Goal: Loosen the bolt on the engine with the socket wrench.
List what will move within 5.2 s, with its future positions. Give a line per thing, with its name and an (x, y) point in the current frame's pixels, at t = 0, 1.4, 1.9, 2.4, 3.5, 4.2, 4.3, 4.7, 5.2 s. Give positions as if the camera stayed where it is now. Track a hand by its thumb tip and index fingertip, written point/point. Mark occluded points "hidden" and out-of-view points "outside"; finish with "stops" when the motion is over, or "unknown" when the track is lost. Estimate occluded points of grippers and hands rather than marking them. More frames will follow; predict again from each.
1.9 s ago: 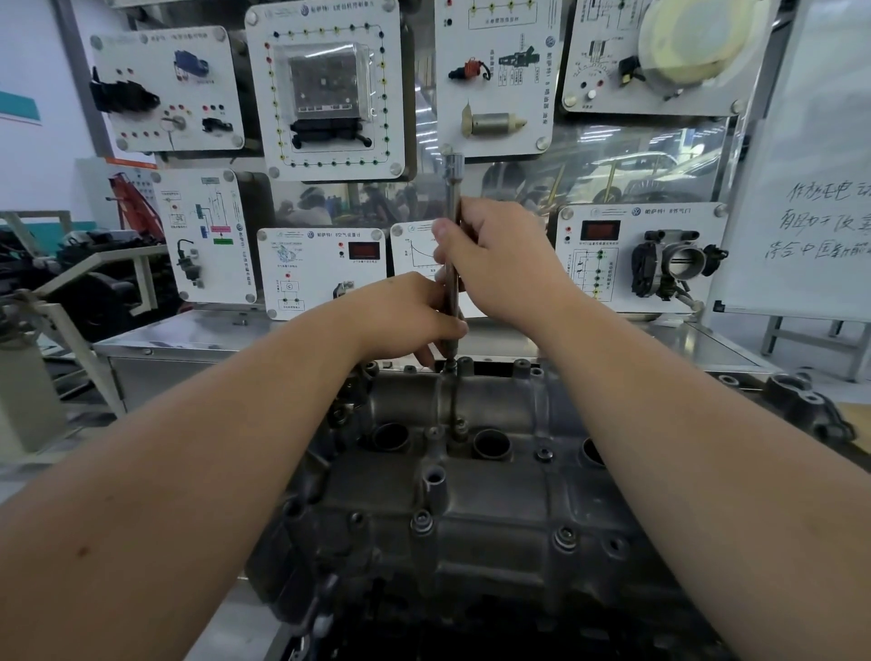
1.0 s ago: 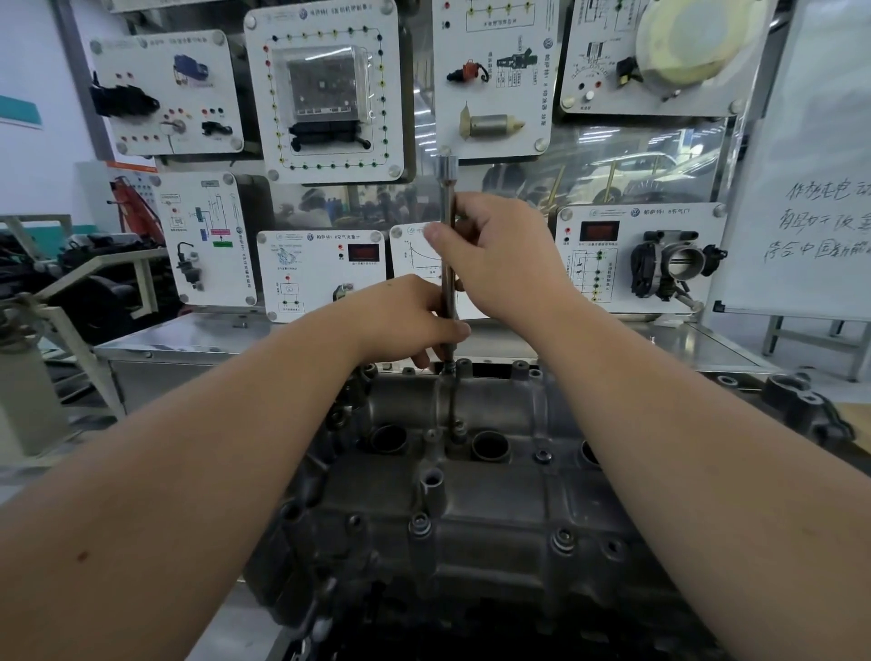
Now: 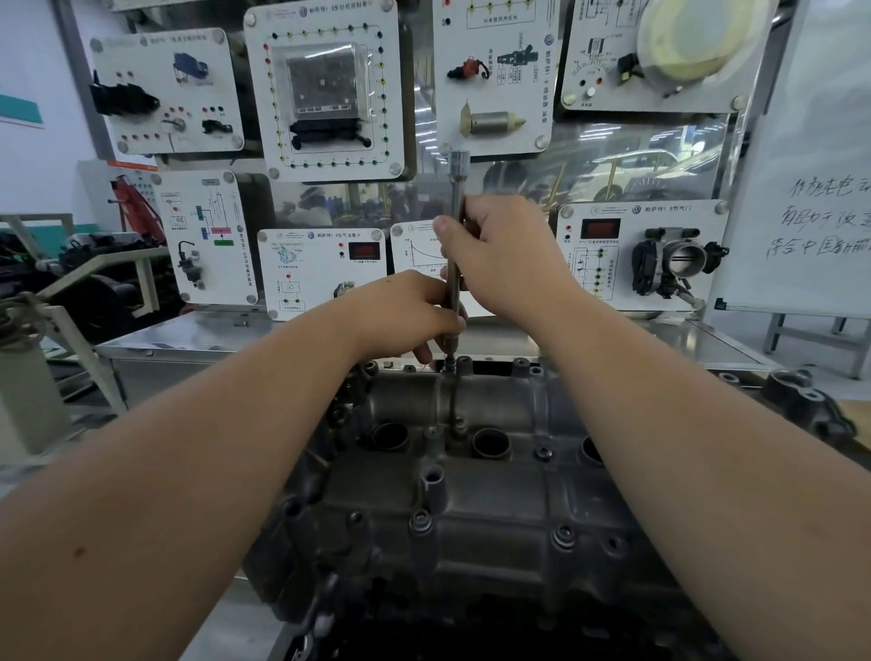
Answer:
right hand: (441, 214)/(456, 246) (438, 218)/(444, 237) (440, 219)/(441, 233) (437, 221)/(435, 235) (442, 226)/(449, 234) (441, 223)/(447, 238) (447, 224)/(449, 234) (448, 224)/(440, 228) (441, 224)/(438, 216)

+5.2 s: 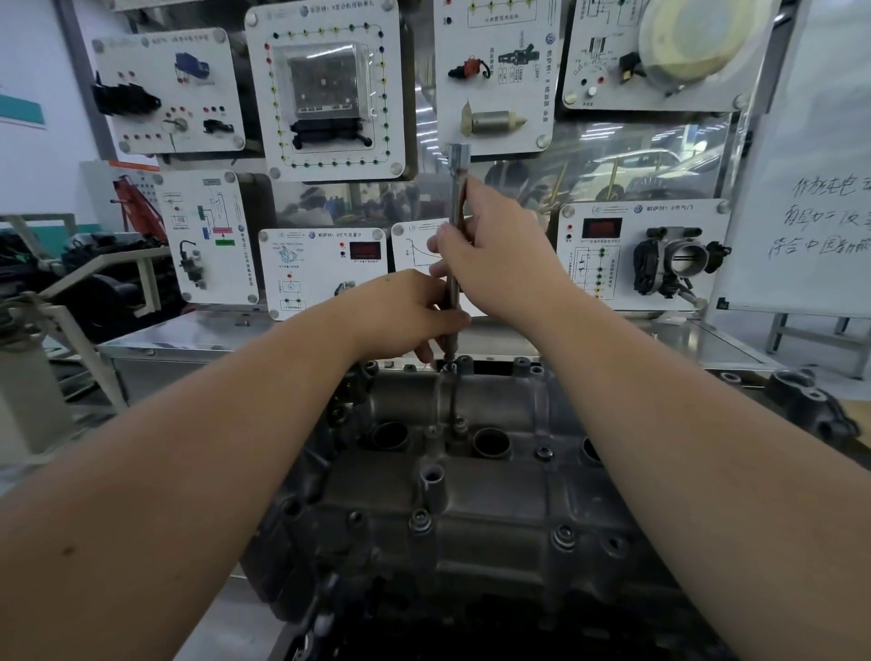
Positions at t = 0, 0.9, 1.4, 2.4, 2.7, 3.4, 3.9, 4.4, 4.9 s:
right hand: (441, 223)/(438, 215) (424, 220)/(427, 192) (435, 225)/(431, 197) (448, 221)/(445, 216) (436, 219)/(440, 216) (439, 218)/(434, 205) (434, 221)/(436, 205) (421, 219)/(432, 208) (434, 213)/(441, 213)

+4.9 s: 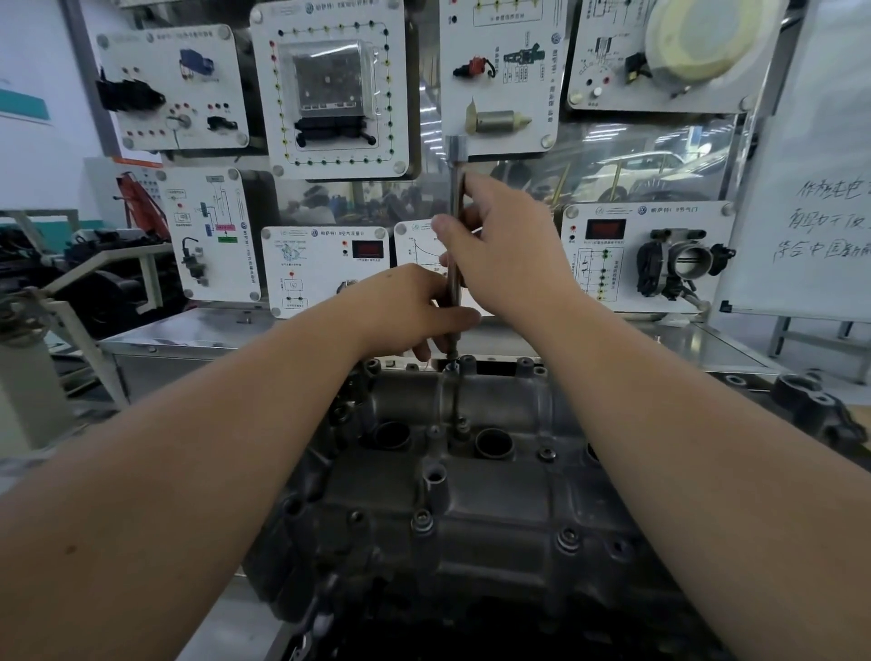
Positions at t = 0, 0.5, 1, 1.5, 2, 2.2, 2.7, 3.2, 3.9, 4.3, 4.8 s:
right hand: (439, 212)/(446, 211) (447, 214)/(451, 214) (446, 219)/(447, 228) (450, 209)/(455, 223) (450, 205)/(451, 212) (436, 198)/(451, 193) (440, 206)/(452, 216) (447, 206)/(453, 218) (439, 218)/(444, 198) (449, 211)/(450, 211) (441, 217)/(445, 206)

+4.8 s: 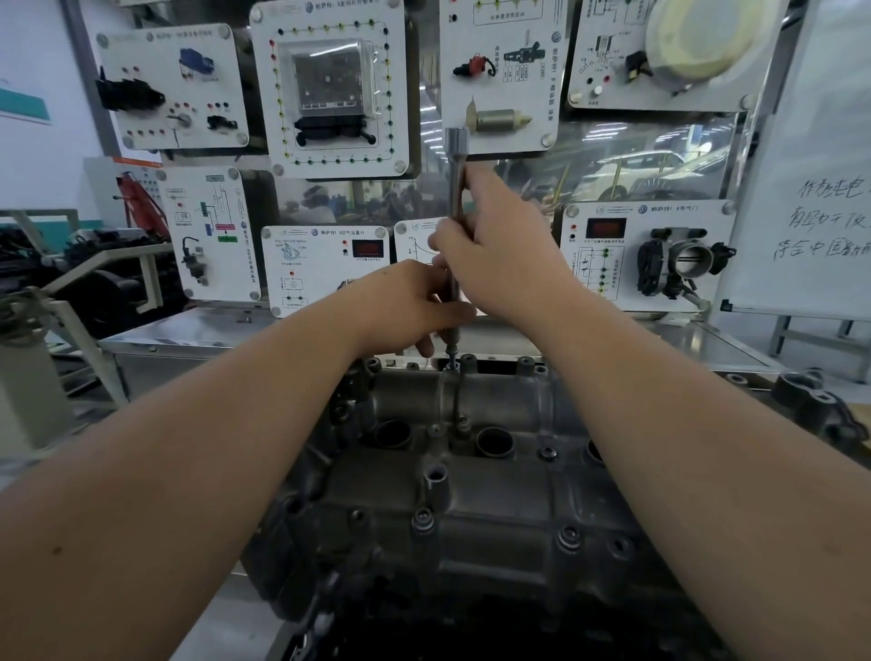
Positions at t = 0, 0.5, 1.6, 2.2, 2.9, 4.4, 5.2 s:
right hand: (441, 215)/(445, 205) (429, 214)/(439, 209) (432, 209)/(442, 211) (442, 213)/(448, 224) (447, 209)/(439, 188) (433, 209)/(442, 164) (450, 203)/(442, 206)

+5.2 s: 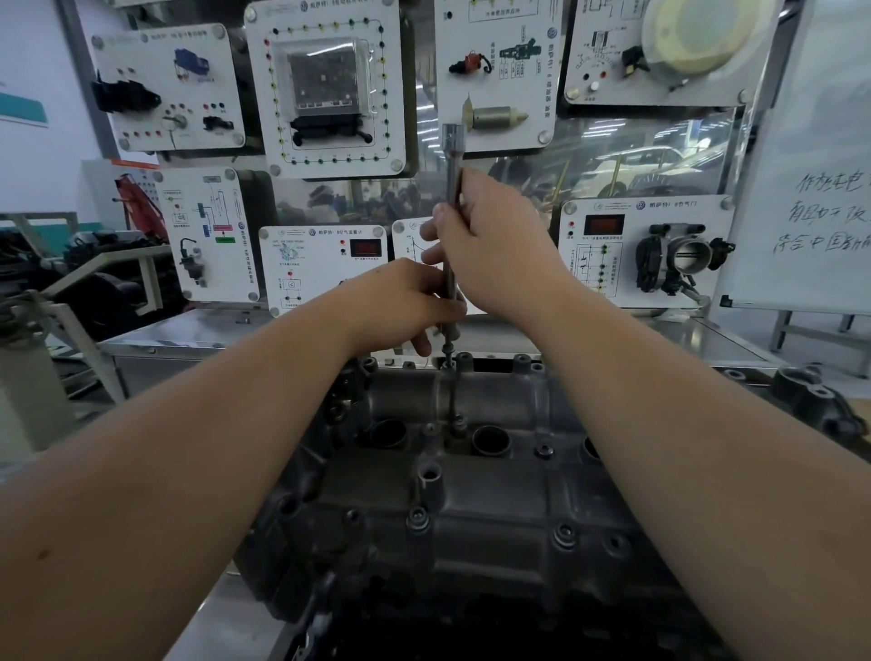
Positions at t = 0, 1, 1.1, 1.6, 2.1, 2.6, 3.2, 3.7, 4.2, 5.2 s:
right hand: (444, 200)/(436, 203) (441, 206)/(431, 191) (433, 206)/(430, 180) (421, 208)/(427, 174) (425, 208)/(425, 174) (425, 206)/(431, 186) (421, 208)/(429, 223) (430, 202)/(435, 220) (433, 203)/(438, 218) (438, 202)/(433, 190)

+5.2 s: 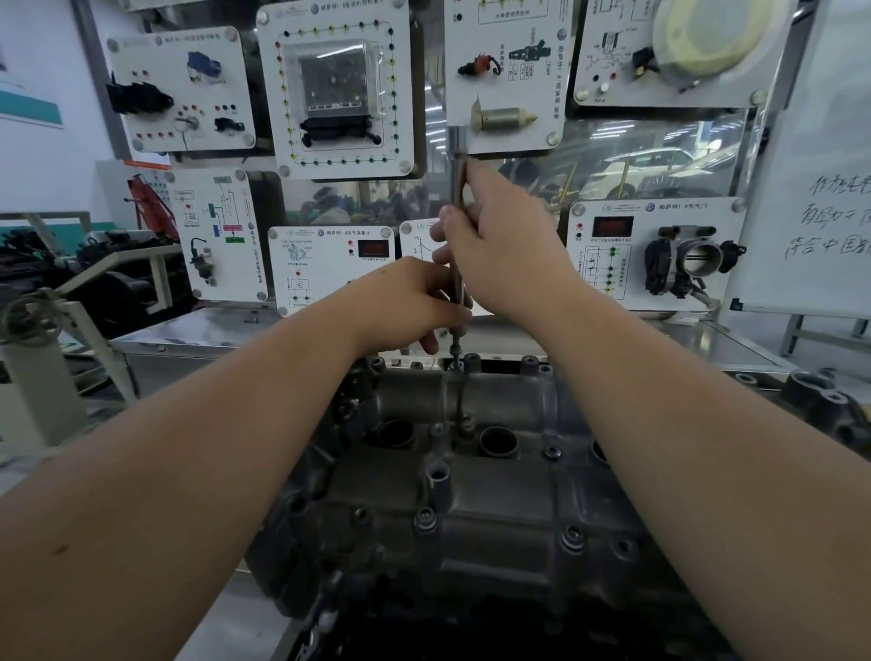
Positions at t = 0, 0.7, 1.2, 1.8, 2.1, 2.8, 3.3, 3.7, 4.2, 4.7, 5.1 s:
right hand: (447, 203)/(443, 191) (426, 209)/(432, 201) (426, 206)/(433, 183) (436, 203)/(444, 226) (448, 204)/(443, 182) (443, 201)/(443, 204) (440, 205)/(438, 207) (430, 208)/(441, 220) (438, 201)/(448, 216) (428, 210)/(429, 208) (431, 202)/(442, 202)

